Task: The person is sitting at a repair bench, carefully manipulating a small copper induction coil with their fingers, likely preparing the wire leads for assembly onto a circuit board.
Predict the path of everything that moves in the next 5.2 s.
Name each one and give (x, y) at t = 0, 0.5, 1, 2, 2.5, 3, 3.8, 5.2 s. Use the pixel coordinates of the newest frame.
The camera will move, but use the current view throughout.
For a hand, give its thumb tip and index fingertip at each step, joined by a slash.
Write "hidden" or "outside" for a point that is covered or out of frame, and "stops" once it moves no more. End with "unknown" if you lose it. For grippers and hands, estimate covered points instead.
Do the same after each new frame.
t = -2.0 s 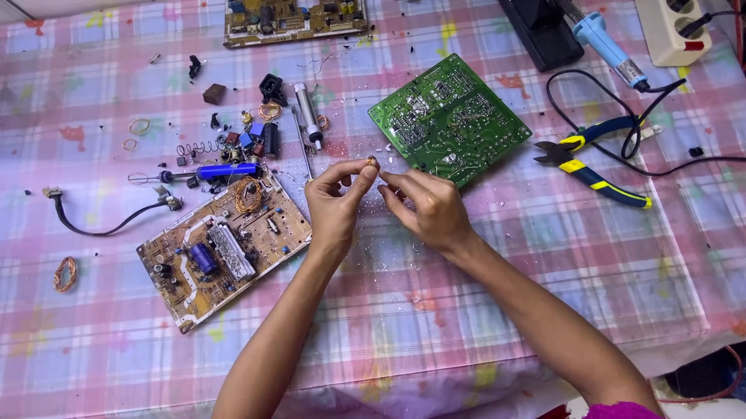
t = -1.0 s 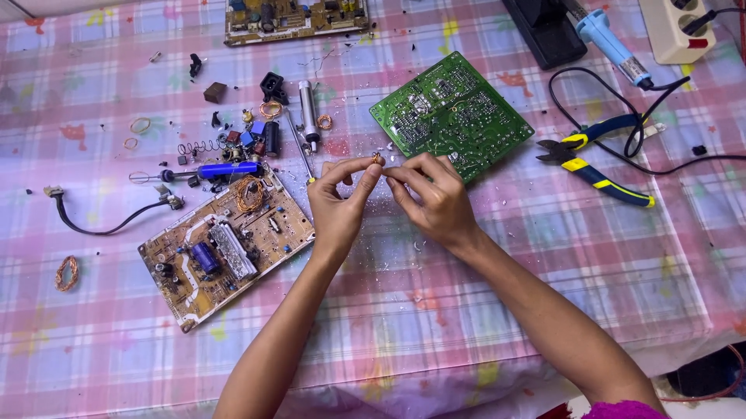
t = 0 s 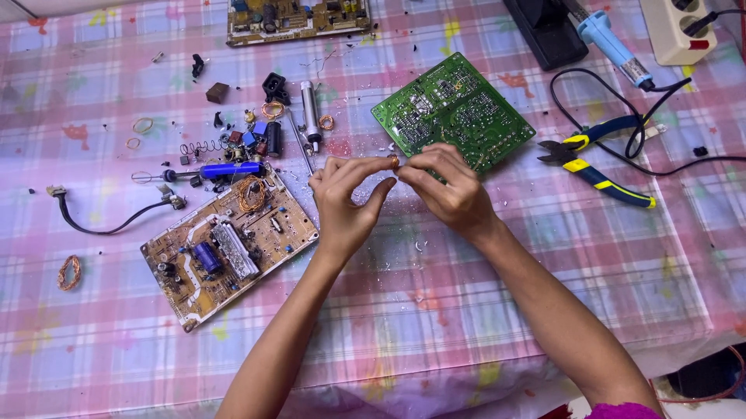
small copper wire coil: (394, 162) (385, 165) (389, 170) (331, 148) (296, 136) (293, 140) (345, 161) (344, 178)
left hand: (395, 178)/(396, 161) (376, 169)/(386, 170) (386, 176)/(388, 175) (333, 147)/(329, 150) (294, 137)/(292, 137) (289, 139)/(287, 145) (342, 162)/(341, 165) (338, 187)/(349, 186)
right hand: (403, 174)/(395, 171) (394, 187)/(396, 179) (402, 179)/(401, 175) (563, 185)/(565, 205) unknown

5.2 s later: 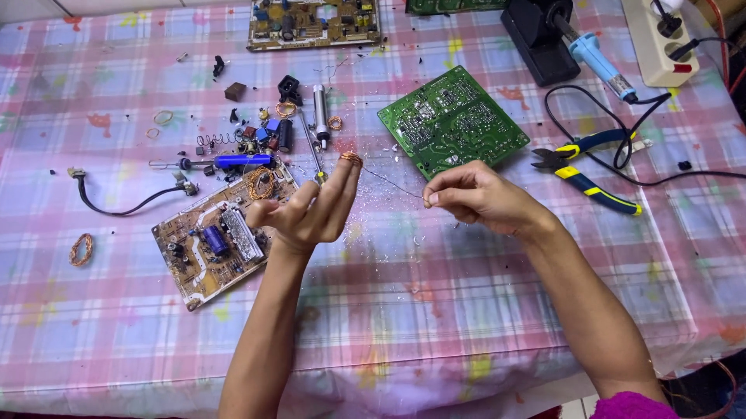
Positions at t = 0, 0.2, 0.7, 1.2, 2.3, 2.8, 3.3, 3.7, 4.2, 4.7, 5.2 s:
small copper wire coil: (351, 158) (348, 152) (328, 140) (363, 151) (414, 179) (399, 167) (399, 172) (394, 165) (406, 170) (407, 177) (408, 179)
left hand: (345, 166)/(354, 167) (342, 163)/(347, 164) (330, 144)/(332, 147) (363, 155)/(363, 155) (415, 186)/(416, 177) (400, 175)/(400, 166) (400, 178)/(402, 170) (389, 172)/(398, 168) (406, 183)/(411, 172) (407, 183)/(410, 179) (416, 185)/(416, 180)
right hand: (431, 199)/(423, 206) (432, 180)/(427, 179) (454, 146)/(452, 145) (486, 124)/(485, 124) (431, 161)/(429, 155) (418, 177)/(409, 161) (402, 195)/(394, 180) (412, 190)/(408, 172) (422, 179)/(420, 166) (416, 174)/(410, 169) (414, 176)/(409, 170)

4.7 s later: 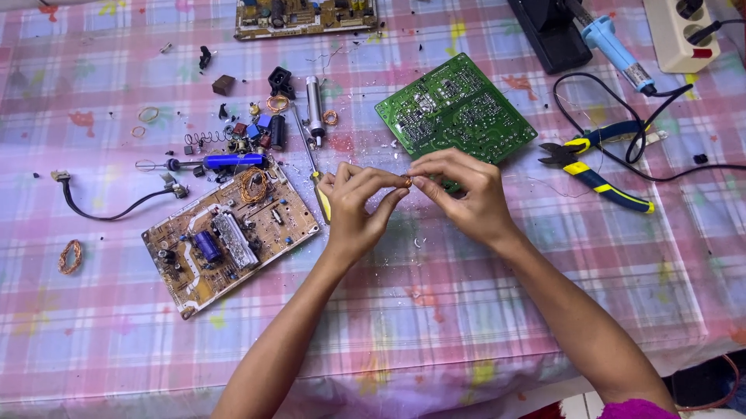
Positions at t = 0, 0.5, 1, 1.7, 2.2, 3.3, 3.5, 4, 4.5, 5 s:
small copper wire coil: (406, 182) (407, 182) (399, 177) (409, 176) (404, 180) (405, 175) (404, 176) (399, 172) (390, 166) (401, 174)
left hand: (406, 188)/(408, 184) (416, 189)/(415, 183) (397, 184)/(401, 176) (408, 180)/(409, 174) (410, 181)/(412, 176) (407, 180)/(411, 173) (408, 177)/(411, 171) (404, 178)/(403, 168) (395, 176)/(392, 165) (401, 181)/(401, 173)
right hand: (415, 178)/(409, 173) (413, 178)/(408, 171) (408, 179)/(403, 176) (416, 170)/(411, 165) (411, 177)/(411, 169) (411, 175)/(412, 164) (415, 173)/(415, 164) (408, 179)/(409, 170) (402, 189)/(401, 162) (415, 167)/(411, 162)

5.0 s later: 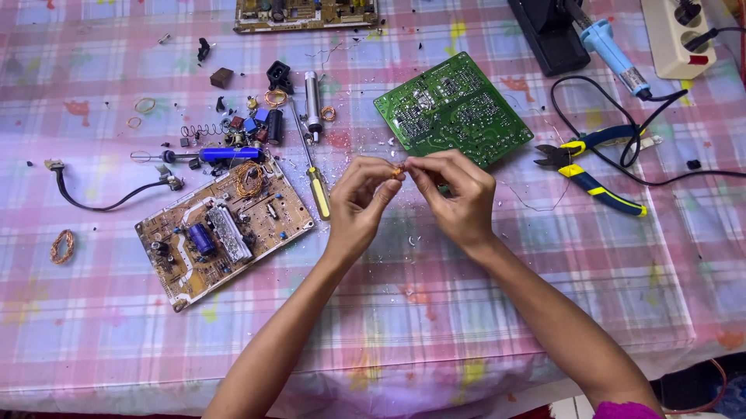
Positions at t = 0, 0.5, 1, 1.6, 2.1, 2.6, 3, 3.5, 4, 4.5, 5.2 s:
small copper wire coil: (397, 172) (428, 211) (438, 214) (399, 184) (392, 171) (390, 169) (387, 164) (399, 165) (405, 175) (410, 182) (415, 192)
left hand: (398, 180)/(398, 171) (423, 212)/(422, 218) (436, 219)/(433, 225) (396, 187)/(402, 185) (394, 178)/(396, 170) (396, 177)/(393, 166) (391, 175)/(385, 164) (395, 175)/(400, 166) (404, 184)/(407, 176) (409, 189)/(410, 183) (412, 194)/(414, 188)
right hand: (411, 165)/(408, 161) (415, 168)/(413, 169) (442, 152)/(438, 149) (411, 194)/(403, 185) (410, 179)/(408, 177) (415, 182)/(403, 177) (411, 184)/(405, 182) (415, 179)/(411, 187) (416, 180)/(412, 182) (411, 180)/(416, 173) (415, 184)/(416, 182)

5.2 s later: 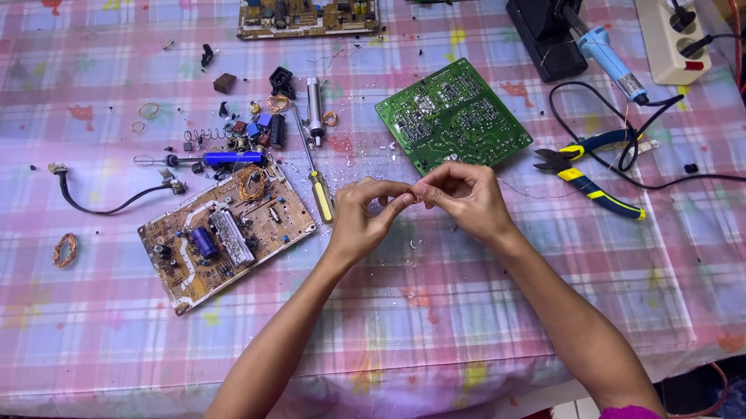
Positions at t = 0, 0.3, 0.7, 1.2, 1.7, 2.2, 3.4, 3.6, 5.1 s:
small copper wire coil: (416, 194) (411, 189) (411, 188) (409, 185) (406, 183) (406, 184) (406, 184) (407, 183) (410, 188)
right hand: (416, 187)/(417, 185) (416, 185)/(414, 183) (417, 184)/(422, 177) (420, 178)/(424, 175) (416, 184)/(416, 173) (419, 187)/(421, 181) (417, 184)/(414, 172) (413, 185)/(412, 171) (424, 180)/(420, 173)

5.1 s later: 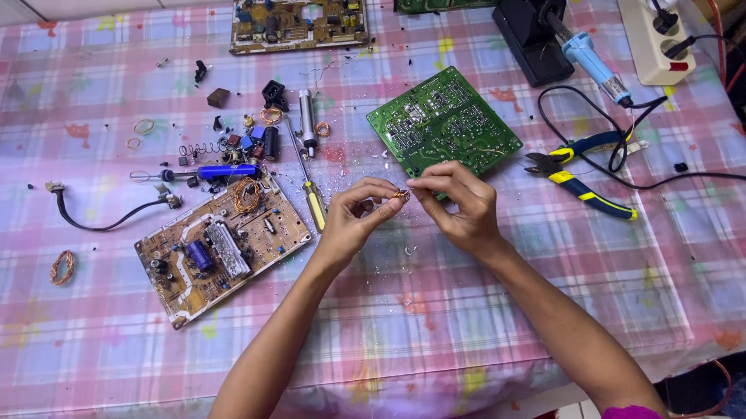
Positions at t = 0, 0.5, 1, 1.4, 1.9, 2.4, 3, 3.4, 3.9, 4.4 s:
small copper wire coil: (401, 196) (406, 197) (403, 195) (394, 192) (393, 193) (349, 163) (330, 155) (339, 163) (384, 183) (405, 203)
left hand: (404, 202)/(403, 197) (411, 210)/(411, 205) (404, 209)/(402, 203) (400, 204)/(399, 198) (404, 204)/(402, 198) (348, 175)/(348, 168) (336, 166)/(336, 164) (341, 170)/(341, 171) (388, 197)/(389, 194) (393, 208)/(403, 218)
right hand: (414, 187)/(409, 181) (413, 185)/(412, 185) (413, 185)/(405, 179) (402, 191)/(400, 180) (401, 194)/(401, 189) outside (441, 155)/(426, 144) (432, 138)/(423, 141) (414, 175)/(421, 176) (422, 167)/(424, 183)

